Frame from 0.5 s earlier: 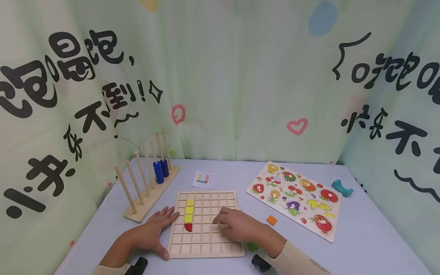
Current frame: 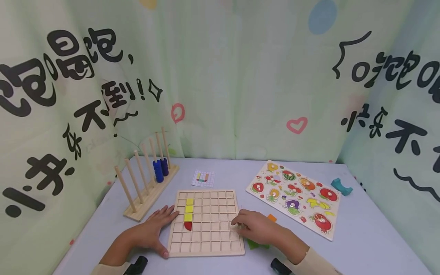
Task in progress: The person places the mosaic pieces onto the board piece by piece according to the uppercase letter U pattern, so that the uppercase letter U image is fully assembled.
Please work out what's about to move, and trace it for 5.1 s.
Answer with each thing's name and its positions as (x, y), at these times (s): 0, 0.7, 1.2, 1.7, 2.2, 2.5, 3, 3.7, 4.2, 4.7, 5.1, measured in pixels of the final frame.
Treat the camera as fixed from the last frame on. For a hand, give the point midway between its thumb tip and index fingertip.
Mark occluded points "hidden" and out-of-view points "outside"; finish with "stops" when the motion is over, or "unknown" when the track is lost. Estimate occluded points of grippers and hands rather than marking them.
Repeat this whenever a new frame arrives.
green square tile: (252, 244) (252, 244) (252, 244) (251, 243) (249, 239) (246, 235) (235, 232) (217, 227) (207, 226) (200, 226) (199, 226)
right hand: (240, 227) (248, 233) (251, 238) (254, 241) (252, 237) (249, 234) (238, 231) (221, 226) (212, 225) (205, 224) (204, 224)

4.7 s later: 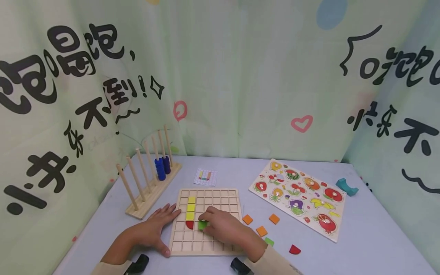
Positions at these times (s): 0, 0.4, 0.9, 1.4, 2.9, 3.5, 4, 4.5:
right hand: (207, 223) (205, 223) (204, 224) (204, 224) (236, 229) (255, 231) (265, 238) (269, 241)

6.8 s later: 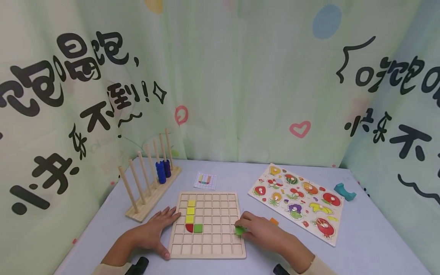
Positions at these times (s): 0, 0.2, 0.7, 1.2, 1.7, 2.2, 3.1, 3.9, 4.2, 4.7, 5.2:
green square tile: (239, 231) (236, 229) (228, 227) (223, 228) (213, 229) (210, 228) stops
right hand: (243, 229) (240, 228) (233, 226) (226, 227) (219, 227) (215, 227) (212, 226) (222, 227) (233, 230) (254, 233) (272, 241)

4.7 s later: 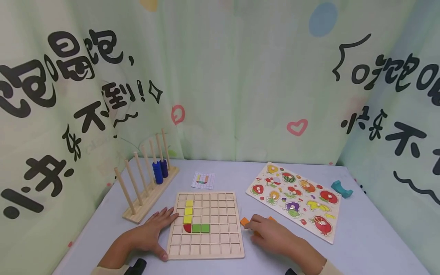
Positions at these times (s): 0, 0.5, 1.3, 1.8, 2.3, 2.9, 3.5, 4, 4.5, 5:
red quarter-circle tile: hidden hidden (291, 252) (287, 244) (288, 243) (286, 242) (284, 238) (274, 235) (256, 230) (241, 228)
right hand: (252, 232) (270, 239) (290, 248) (290, 243) (288, 245) (286, 244) (284, 240) (274, 235) (257, 231) (244, 229)

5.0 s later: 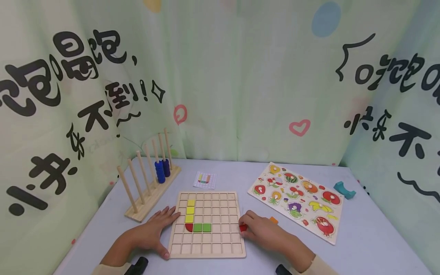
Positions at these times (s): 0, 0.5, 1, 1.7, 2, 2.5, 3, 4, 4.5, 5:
red quarter-circle tile: (243, 228) (232, 225) (224, 225) (217, 224) stops
right hand: (245, 228) (234, 227) (226, 226) (219, 225) (219, 226) (219, 226) (218, 227) (244, 225) (249, 224) (250, 222)

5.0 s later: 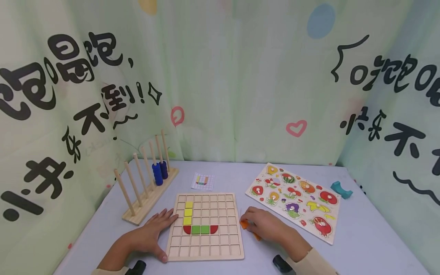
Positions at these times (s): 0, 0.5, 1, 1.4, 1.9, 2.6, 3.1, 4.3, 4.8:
orange square tile: (244, 225) (243, 222) (234, 220) (225, 221) (218, 221) (216, 220) stops
right hand: (248, 223) (245, 220) (237, 218) (229, 219) (222, 219) stops

